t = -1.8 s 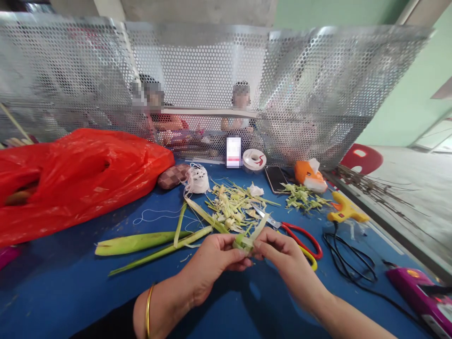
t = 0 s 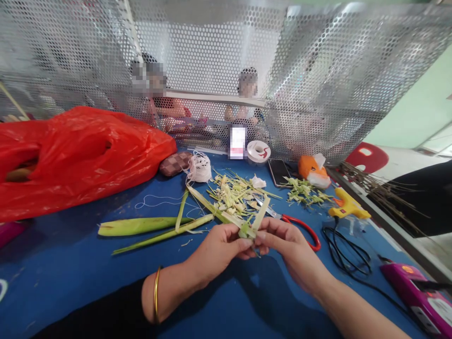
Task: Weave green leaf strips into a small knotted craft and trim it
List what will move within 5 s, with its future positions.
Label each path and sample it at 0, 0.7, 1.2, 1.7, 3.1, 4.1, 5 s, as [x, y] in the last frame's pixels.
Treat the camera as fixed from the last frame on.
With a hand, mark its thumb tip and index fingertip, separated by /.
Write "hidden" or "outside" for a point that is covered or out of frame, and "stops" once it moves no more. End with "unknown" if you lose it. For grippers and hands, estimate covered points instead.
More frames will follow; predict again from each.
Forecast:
woven green leaf strip knot: [247, 232] [247, 235] [247, 244] [253, 251] [240, 225] [241, 232] [239, 227]
left hand: [259, 242]/[262, 243] [257, 246]/[259, 247] [255, 231]/[260, 246] [262, 241]/[261, 257] [253, 231]/[248, 224] [257, 241]/[248, 234] [247, 233]/[245, 230]
right hand: [253, 233]/[253, 236] [250, 232]/[254, 233] [250, 236]/[253, 242] [255, 227]/[264, 239] [238, 252]/[240, 273] [252, 231]/[257, 235] [257, 231]/[259, 242]

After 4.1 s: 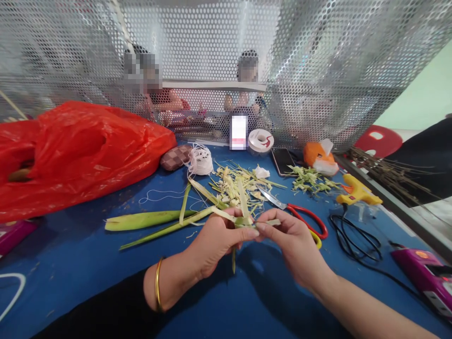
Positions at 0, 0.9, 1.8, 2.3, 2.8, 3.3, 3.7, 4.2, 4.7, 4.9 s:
woven green leaf strip knot: [244, 222] [243, 218] [254, 239] [257, 244] [265, 266] [265, 251] [268, 251] [270, 271] [268, 263] [267, 264]
left hand: [261, 231]/[252, 224] [250, 223]/[249, 220] [261, 244]/[264, 251] [273, 250]/[270, 258] [276, 256]/[283, 279] [274, 238]/[267, 259] [272, 241]/[261, 255] [280, 271]/[269, 276] [283, 270]/[264, 279] [277, 272]/[256, 281]
right hand: [256, 221]/[261, 225] [261, 221]/[263, 232] [258, 218]/[265, 232] [269, 208]/[273, 193] [253, 233]/[262, 241] [260, 221]/[267, 234] [256, 226]/[267, 236] [255, 230]/[266, 242] [258, 225]/[270, 238] [260, 225]/[269, 238]

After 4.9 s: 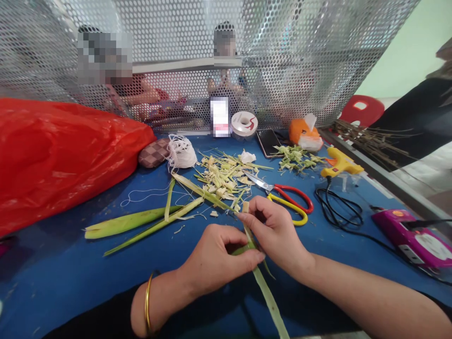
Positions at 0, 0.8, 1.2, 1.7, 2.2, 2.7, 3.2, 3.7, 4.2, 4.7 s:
woven green leaf strip knot: [251, 249] [248, 237] [243, 237] [244, 245] [237, 222] [237, 225] [237, 225] [243, 232] stops
left hand: [261, 255]/[241, 267] [252, 238]/[242, 257] [246, 230]/[249, 235] [253, 240]/[260, 248] [245, 215]/[246, 230] [244, 217]/[248, 217] [245, 223]/[246, 222] [249, 247]/[252, 227] [251, 251]/[250, 233] [252, 246]/[249, 234]
right hand: [242, 212]/[251, 223] [240, 206]/[247, 216] [234, 215]/[241, 226] [236, 220]/[245, 234] [240, 205]/[238, 215] [236, 223]/[243, 226] [238, 229]/[247, 228] [250, 231]/[254, 232] [251, 232]/[256, 238] [250, 229]/[256, 234]

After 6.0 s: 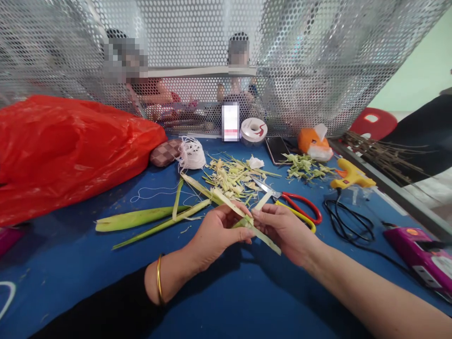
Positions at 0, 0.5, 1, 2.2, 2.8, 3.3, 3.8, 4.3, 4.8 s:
woven green leaf strip knot: [248, 223] [248, 224] [231, 198] [242, 208] [242, 211] [243, 212] [242, 213] [241, 213] [238, 206]
left hand: [260, 235]/[250, 217] [263, 234]/[251, 224] [236, 200]/[237, 190] [244, 211]/[233, 205] [248, 213]/[246, 205] [246, 216]/[240, 204] [245, 217]/[239, 205] [245, 217]/[238, 206] [242, 210]/[239, 201]
right hand: [251, 212]/[254, 219] [250, 213]/[251, 220] [250, 209]/[250, 208] [244, 222]/[243, 236] [241, 227]/[243, 238] [243, 227]/[250, 242] [241, 234]/[246, 249] [240, 235]/[245, 250] [256, 217]/[255, 210]

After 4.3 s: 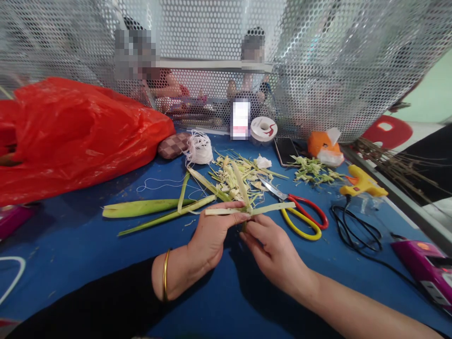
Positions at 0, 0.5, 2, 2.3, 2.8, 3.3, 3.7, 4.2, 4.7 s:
woven green leaf strip knot: [248, 211] [246, 204] [247, 205] [257, 205] [255, 209] [257, 211] [247, 203] [247, 207] [244, 208]
left hand: [253, 215]/[245, 203] [250, 207]/[247, 198] [257, 213]/[250, 207] [207, 192]/[263, 203] [255, 203]/[250, 210] [256, 211]/[257, 202] [255, 205]/[252, 201] [257, 214]/[251, 205] [255, 212]/[247, 203]
right hand: [246, 233]/[249, 247] [264, 216]/[263, 208] [257, 217]/[261, 236] [273, 202]/[270, 211] [274, 200]/[271, 204] [272, 200]/[271, 204] [271, 211]/[270, 205] [244, 223]/[245, 240] [242, 227]/[248, 249]

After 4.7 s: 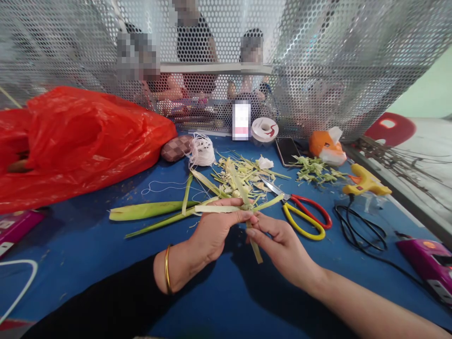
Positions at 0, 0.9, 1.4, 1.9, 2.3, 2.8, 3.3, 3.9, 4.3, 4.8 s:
woven green leaf strip knot: [248, 209] [249, 208] [253, 210] [253, 212] [242, 196] [248, 207] [248, 210] [248, 210] [254, 223] [255, 228]
left hand: [259, 213]/[251, 204] [257, 211]/[249, 202] [260, 215]/[254, 204] [259, 218]/[258, 201] [247, 202]/[245, 193] [260, 213]/[250, 217] [251, 208]/[252, 211] [253, 201]/[249, 214] [264, 226]/[262, 231] [265, 232]/[257, 239]
right hand: [247, 228]/[252, 249] [245, 226]/[243, 243] [249, 224]/[250, 241] [248, 228]/[249, 244] [257, 221]/[258, 233] [255, 222]/[263, 246] [254, 229]/[262, 255] [264, 212]/[261, 225] [262, 213]/[264, 228] [274, 202]/[269, 198]

